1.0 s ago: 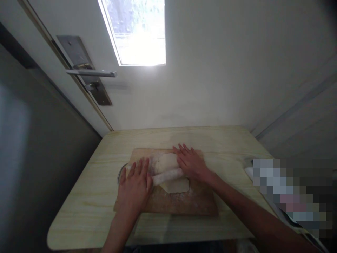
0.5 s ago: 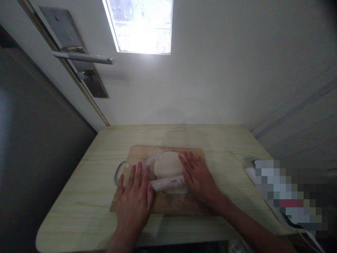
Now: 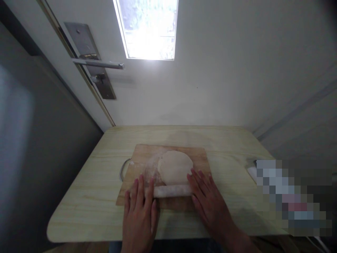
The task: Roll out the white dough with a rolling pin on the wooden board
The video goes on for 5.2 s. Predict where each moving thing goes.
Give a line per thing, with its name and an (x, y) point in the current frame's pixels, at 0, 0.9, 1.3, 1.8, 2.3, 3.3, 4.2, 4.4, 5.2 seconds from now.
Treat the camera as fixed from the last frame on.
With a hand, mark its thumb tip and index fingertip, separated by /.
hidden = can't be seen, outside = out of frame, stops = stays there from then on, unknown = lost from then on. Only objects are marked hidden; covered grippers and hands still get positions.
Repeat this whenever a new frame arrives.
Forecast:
floury wooden rolling pin: (171, 190) (171, 174) (171, 165) (172, 164) (170, 169) (166, 184) (172, 169) (175, 168) (174, 163)
left hand: (152, 201)/(153, 179) (157, 162)/(157, 151) (160, 146)/(158, 143) (159, 147)/(158, 145) (161, 155)/(159, 142) (154, 178)/(153, 161) (157, 174)/(158, 167) (164, 173)/(160, 168) (164, 159)/(159, 159)
right hand: (194, 195)/(188, 176) (184, 166)/(184, 152) (182, 150)/(182, 146) (182, 151)/(181, 146) (180, 165)/(178, 153) (181, 189)/(175, 173) (197, 175)/(187, 170) (196, 169)/(189, 165) (186, 156)/(187, 156)

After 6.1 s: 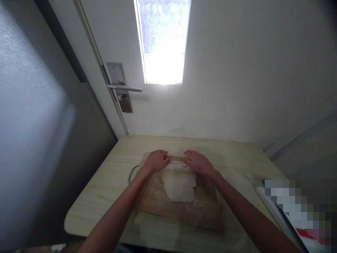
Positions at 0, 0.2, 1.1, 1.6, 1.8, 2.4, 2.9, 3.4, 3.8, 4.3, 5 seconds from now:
floury wooden rolling pin: (177, 166) (177, 170) (176, 173) (177, 172) (176, 171) (176, 165) (175, 165) (175, 177) (177, 187) (176, 176) (174, 164)
left hand: (169, 159)/(168, 156) (169, 164)/(168, 157) (167, 164)/(169, 157) (167, 163)/(169, 155) (166, 162)/(168, 154) (164, 153)/(164, 152) (165, 152)/(163, 152) (167, 172)/(166, 166) (167, 197)/(166, 181) (169, 171)/(165, 159) (166, 147)/(163, 149)
right hand: (186, 159)/(184, 154) (188, 163)/(186, 156) (188, 166)/(188, 165) (188, 163)/(189, 163) (187, 160)/(189, 162) (183, 154)/(189, 162) (185, 153)/(187, 159) (187, 174)/(186, 167) (192, 194)/(189, 179) (184, 172)/(184, 160) (181, 148)/(184, 148)

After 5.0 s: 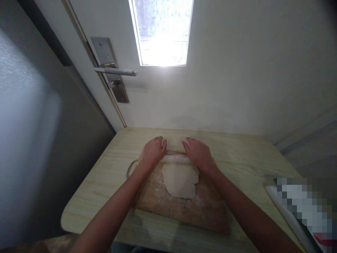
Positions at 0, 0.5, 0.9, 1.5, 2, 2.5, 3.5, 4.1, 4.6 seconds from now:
floury wooden rolling pin: (175, 159) (175, 158) (175, 172) (177, 161) (176, 155) (175, 151) (176, 165) (176, 154) (175, 149)
left hand: (166, 141)/(163, 143) (164, 145)/(161, 148) (167, 169)/(167, 158) (171, 151)/(168, 144) (167, 141)/(165, 144) (163, 137)/(163, 138) (171, 159)/(170, 151) (175, 139)/(172, 142) (171, 133)/(170, 136)
right hand: (184, 142)/(186, 142) (183, 145)/(186, 149) (185, 170)/(185, 160) (182, 152)/(183, 145) (180, 138)/(184, 142) (179, 134)/(183, 137) (180, 164)/(179, 154) (178, 142)/(179, 142) (179, 137)/(179, 137)

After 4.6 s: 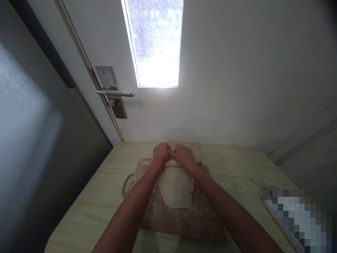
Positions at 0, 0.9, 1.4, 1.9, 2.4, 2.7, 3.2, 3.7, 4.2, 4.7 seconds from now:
floury wooden rolling pin: (172, 162) (173, 170) (200, 165) (205, 169) (204, 169) (203, 170) (178, 178) (178, 194) (178, 187) (180, 177)
flat white dough: (176, 187) (176, 187) (176, 187) (179, 188) (174, 179) (177, 193) stops
left hand: (168, 146)/(167, 149) (167, 168)/(162, 159) (153, 178)/(155, 174) (179, 173)/(174, 169) (168, 170)/(166, 164) (166, 189)/(160, 193) (153, 172)/(152, 169) (165, 180)/(163, 185) (168, 168)/(166, 163) (171, 154)/(170, 156)
right hand: (176, 150)/(176, 150) (175, 175)/(175, 171) (204, 170)/(203, 176) (207, 169)/(204, 175) (206, 170)/(203, 174) (205, 171)/(202, 175) (194, 189)/(193, 189) (195, 203)/(191, 192) (188, 192)/(188, 176) (192, 167)/(193, 163)

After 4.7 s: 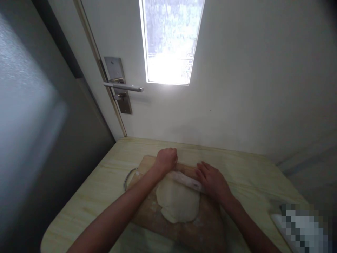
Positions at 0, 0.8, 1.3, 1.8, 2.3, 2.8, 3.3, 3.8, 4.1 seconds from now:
floury wooden rolling pin: (183, 180) (184, 186) (183, 195) (184, 190) (185, 187) (186, 182) (187, 177) (190, 173) (189, 173)
left hand: (175, 155)/(174, 156) (174, 169)/(171, 171) (171, 182)/(172, 174) (176, 171)/(175, 161) (179, 165)/(177, 158) (181, 158)/(177, 151) (182, 151)/(178, 147) (184, 148)/(180, 148) (184, 149)/(180, 148)
right hand: (197, 170)/(197, 166) (200, 185)/(197, 178) (199, 204)/(196, 191) (195, 203)/(196, 188) (194, 201)/(195, 184) (194, 196)/(193, 178) (195, 190)/(193, 172) (195, 183)/(194, 167) (194, 183)/(194, 167)

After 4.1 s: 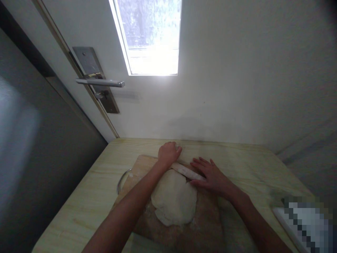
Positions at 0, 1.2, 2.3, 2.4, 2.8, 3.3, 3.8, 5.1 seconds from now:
floury wooden rolling pin: (185, 171) (177, 187) (180, 183) (182, 183) (185, 182) (186, 179) (187, 174) (176, 189)
left hand: (179, 147)/(175, 146) (165, 178)/(162, 166) (174, 164)/(178, 149) (175, 163)/(178, 148) (178, 161)/(180, 147) (179, 150)/(179, 142) (181, 143)/(179, 146) (167, 171)/(169, 161)
right hand: (191, 183)/(190, 165) (195, 213)/(187, 190) (191, 206)/(190, 183) (191, 204)/(190, 181) (192, 198)/(192, 176) (195, 188)/(196, 171) (198, 179)/(199, 166) (180, 223)/(186, 195)

